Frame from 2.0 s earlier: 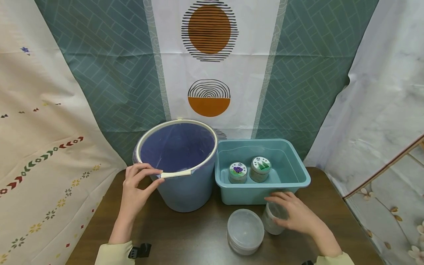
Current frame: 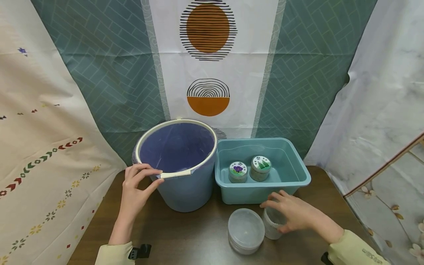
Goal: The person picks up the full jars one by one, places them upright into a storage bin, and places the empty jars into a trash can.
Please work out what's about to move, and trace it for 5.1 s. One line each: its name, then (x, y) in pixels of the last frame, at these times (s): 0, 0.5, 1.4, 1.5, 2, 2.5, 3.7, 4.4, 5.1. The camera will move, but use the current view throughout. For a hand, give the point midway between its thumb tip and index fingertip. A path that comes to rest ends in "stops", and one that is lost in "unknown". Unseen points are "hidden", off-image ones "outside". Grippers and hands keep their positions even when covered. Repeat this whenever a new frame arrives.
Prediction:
tall narrow clear plastic jar: (274, 222) (274, 223) (267, 203) (263, 197) (240, 170) (217, 145) (187, 128) (183, 136) (187, 142)
right hand: (269, 219) (269, 221) (261, 198) (257, 194) (231, 167) (203, 139) (175, 119) (173, 127) (175, 124)

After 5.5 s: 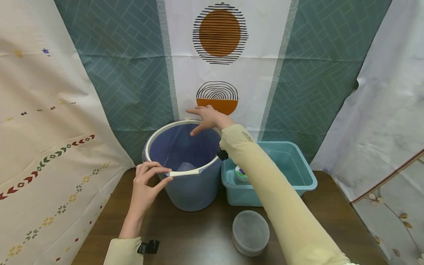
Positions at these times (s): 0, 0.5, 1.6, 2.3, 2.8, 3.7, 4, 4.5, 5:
right hand: (187, 122) (188, 125) (202, 136) (227, 165) (233, 191) (234, 224) (234, 230) (238, 237) (240, 241)

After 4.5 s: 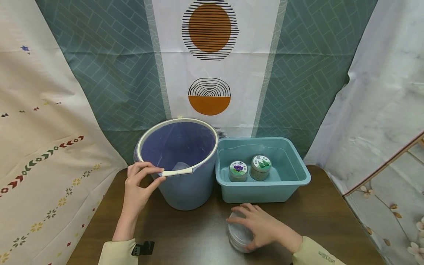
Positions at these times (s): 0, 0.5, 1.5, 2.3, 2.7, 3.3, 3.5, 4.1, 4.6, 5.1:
wide clear plastic jar with lid: (244, 230) (244, 231) (244, 228) (236, 198) (228, 177) (205, 149) (195, 143) (177, 134) (176, 131) (180, 138)
right hand: (233, 235) (235, 239) (235, 235) (227, 204) (218, 181) (192, 152) (181, 146) (163, 138) (161, 131) (161, 128)

